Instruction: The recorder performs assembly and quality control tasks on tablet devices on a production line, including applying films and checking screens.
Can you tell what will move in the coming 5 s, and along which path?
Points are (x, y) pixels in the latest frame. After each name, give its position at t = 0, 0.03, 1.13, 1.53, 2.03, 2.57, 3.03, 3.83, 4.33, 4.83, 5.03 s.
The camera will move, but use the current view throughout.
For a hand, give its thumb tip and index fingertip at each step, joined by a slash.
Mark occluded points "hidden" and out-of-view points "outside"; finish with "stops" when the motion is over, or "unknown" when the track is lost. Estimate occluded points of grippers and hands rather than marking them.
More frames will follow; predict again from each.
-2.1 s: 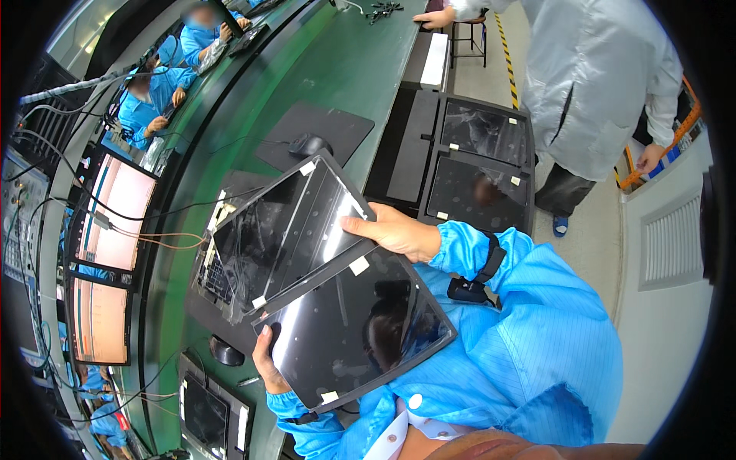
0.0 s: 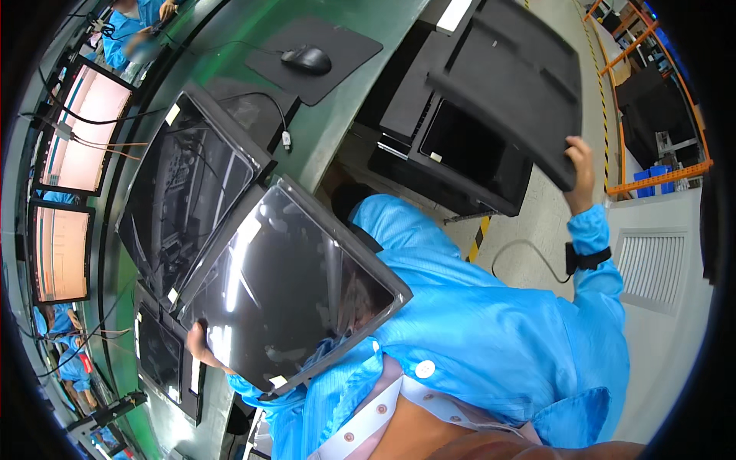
black tablet with protective film: (190, 190) (190, 192) (328, 120) (463, 76) (491, 81) (498, 82) stops
black tablet with protective film: (293, 287) (294, 288) (370, 246) (342, 240) (343, 241) (342, 241) (343, 245) (364, 225) (440, 186) (502, 149) (487, 140)
flat black foam sheet: (228, 232) (229, 235) (350, 179) (318, 137) (306, 143) (305, 150) (302, 157) (313, 133) (256, 156) (247, 195) (242, 197)
black two-slot foam tray: (512, 86) (505, 94) (503, 104) (503, 104) (503, 104) (479, 106) (484, 119) stops
left hand: (192, 331)/(198, 319) (195, 330)/(198, 321) (307, 227)/(295, 183) (294, 239)/(272, 189) (262, 251)/(244, 214) (265, 257)/(252, 217) (265, 260)/(254, 221) (290, 239)/(274, 207) (224, 235)/(222, 207) (196, 255)/(209, 237) (194, 255)/(204, 237)
right hand: (563, 155)/(567, 145) (555, 167)/(559, 157) (390, 108)/(390, 110) (513, 91)/(506, 89) (526, 96)/(522, 97) (506, 141)/(531, 130) (525, 146)/(538, 133) (419, 186)/(417, 166) (495, 157)/(482, 146) (546, 154)/(535, 153) (535, 145)/(527, 141)

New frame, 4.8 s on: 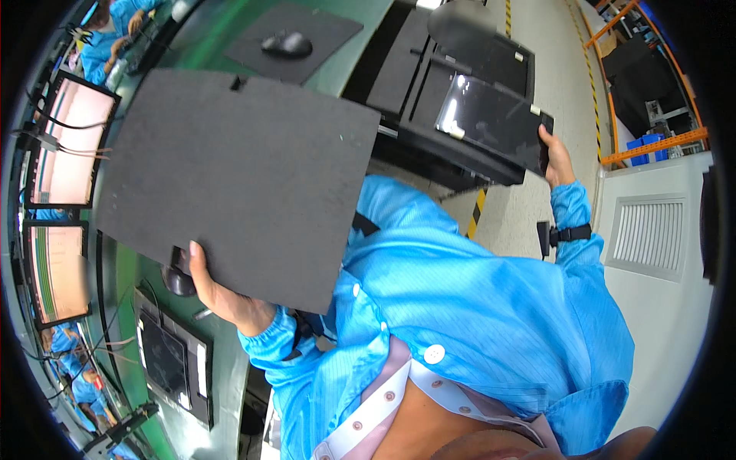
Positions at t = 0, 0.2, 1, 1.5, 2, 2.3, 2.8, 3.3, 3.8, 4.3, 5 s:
black tablet with protective film: (495, 123) (479, 116) (481, 110) (483, 106) (483, 106) (483, 106) (483, 106) (483, 106) hidden hidden hidden
flat black foam sheet: (241, 184) (237, 186) (418, 94) (459, 74) (417, 64) (404, 56) (397, 60) (397, 60) hidden hidden hidden
left hand: (193, 248)/(205, 229) (191, 247)/(200, 228) (378, 113)/(365, 95) (391, 172)/(382, 154) (359, 175)/(350, 162) (365, 165)/(357, 153) (328, 203)/(318, 193) (310, 279)/(300, 268) (208, 362)/(183, 374) (197, 347)/(174, 362) (190, 357)/(157, 362)
right hand: (539, 125)/(529, 125) (527, 117)/(519, 114) (513, 95)/(489, 77) (529, 89)/(524, 86) (452, 71)/(457, 68) (421, 64)/(432, 59) (365, 120)/(364, 90) (374, 108)/(380, 72) (212, 280)/(197, 279) (165, 302)/(155, 295) (143, 320)/(136, 309)

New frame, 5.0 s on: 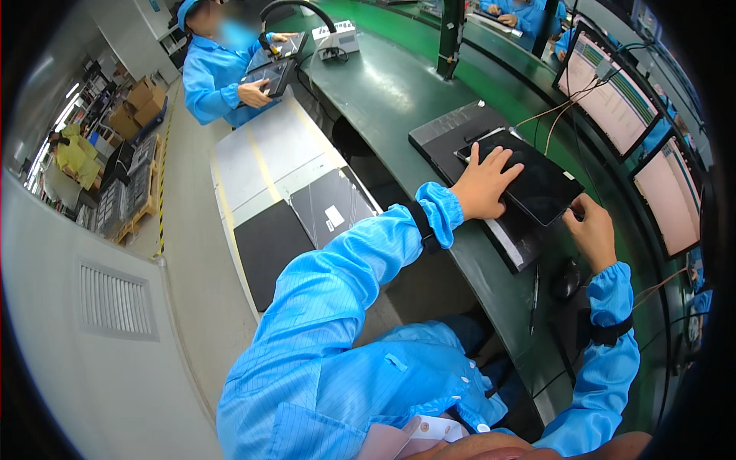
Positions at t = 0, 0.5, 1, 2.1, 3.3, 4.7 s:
film-wrapped tablet with white label: (523, 176) (527, 178) (439, 270) (529, 308) (278, 261) (262, 198)
flat black foam sheet: (287, 242) (287, 242) (287, 242) (287, 242) (306, 245) (276, 180)
black and silver pen: (535, 297) (535, 297) (537, 283) (506, 365) (528, 351) (544, 286)
left hand: (498, 204)/(519, 165) (476, 183)/(499, 166) (397, 256)/(412, 248) (488, 304)/(498, 300) (323, 285)/(304, 254) (458, 241)/(469, 218)
right hand: (569, 212)/(576, 209) (578, 246)/(597, 218) (527, 302)/(538, 306) (497, 341)/(503, 332) (523, 328)/(525, 318) (525, 299)/(529, 315)

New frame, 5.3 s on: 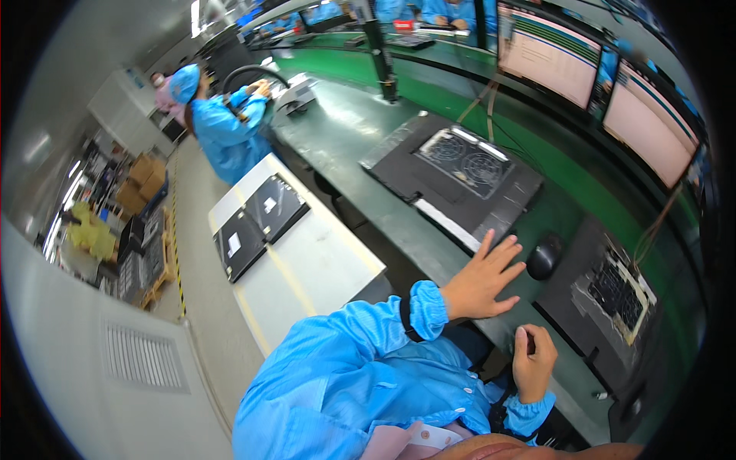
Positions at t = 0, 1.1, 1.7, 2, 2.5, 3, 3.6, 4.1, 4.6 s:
black wired mouse: (544, 256) (544, 256) (537, 244) (538, 239) (533, 234) (553, 255) (544, 253) stops
left hand: (513, 301)/(522, 266) (504, 283)/(516, 256) (491, 281)/(507, 264) (488, 270)/(503, 238) unknown
right hand: (520, 330)/(523, 332) (514, 318)/(525, 301) (524, 249)/(545, 230) (520, 242)/(539, 228) (514, 238)/(531, 230) (545, 257)/(561, 245) outside outside outside

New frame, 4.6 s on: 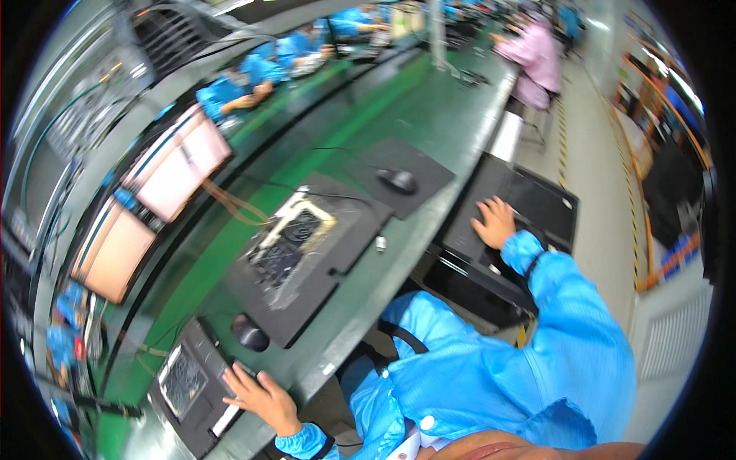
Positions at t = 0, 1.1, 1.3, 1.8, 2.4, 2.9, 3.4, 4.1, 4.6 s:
black tablet with protective film: (543, 207) (536, 198) (533, 199) (540, 198) (540, 195) (541, 193) (541, 192) (547, 182) (542, 194)
black tablet with protective film: (517, 262) (519, 264) (520, 262) (528, 260) (528, 250) (526, 247) (535, 251) (558, 228) (535, 253)
black two-slot foam tray: (532, 233) (528, 231) (528, 229) (534, 231) (533, 224) (532, 221) (537, 225) (549, 215) (539, 227)
left hand: (260, 373)/(234, 367) (478, 269)/(459, 275) (486, 269)/(471, 272) (518, 325)/(508, 320) (494, 355)/(493, 345) (413, 343)/(409, 333) (412, 353)/(410, 345) (400, 350)/(397, 347) (406, 348)/(406, 352)
right hand: (474, 222)/(480, 203) (565, 234)/(558, 250) (566, 231)/(559, 245) (568, 221)/(562, 237) (566, 214)/(557, 228) (566, 226)/(556, 236) (575, 227)/(566, 233) (582, 203)/(582, 220) (575, 227)/(563, 242)

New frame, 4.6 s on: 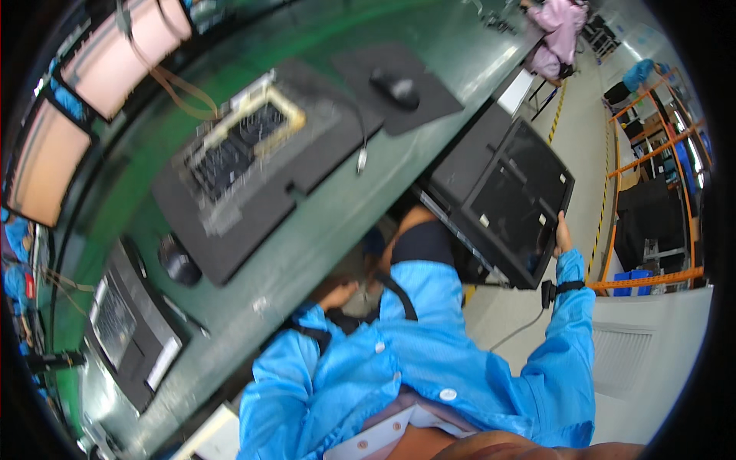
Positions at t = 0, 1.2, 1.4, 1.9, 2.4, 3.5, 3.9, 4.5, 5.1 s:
large white taped box: (213, 437) (213, 437) (213, 437) (213, 437) (213, 437) (213, 437) (213, 437) (213, 437) outside
left hand: (357, 283)/(355, 286) (273, 332)/(258, 329) (284, 319)/(268, 312) (300, 312)/(285, 309) (278, 322)/(267, 319) (284, 413)/(250, 431) (296, 422)/(259, 428) (312, 427)/(279, 428) outside

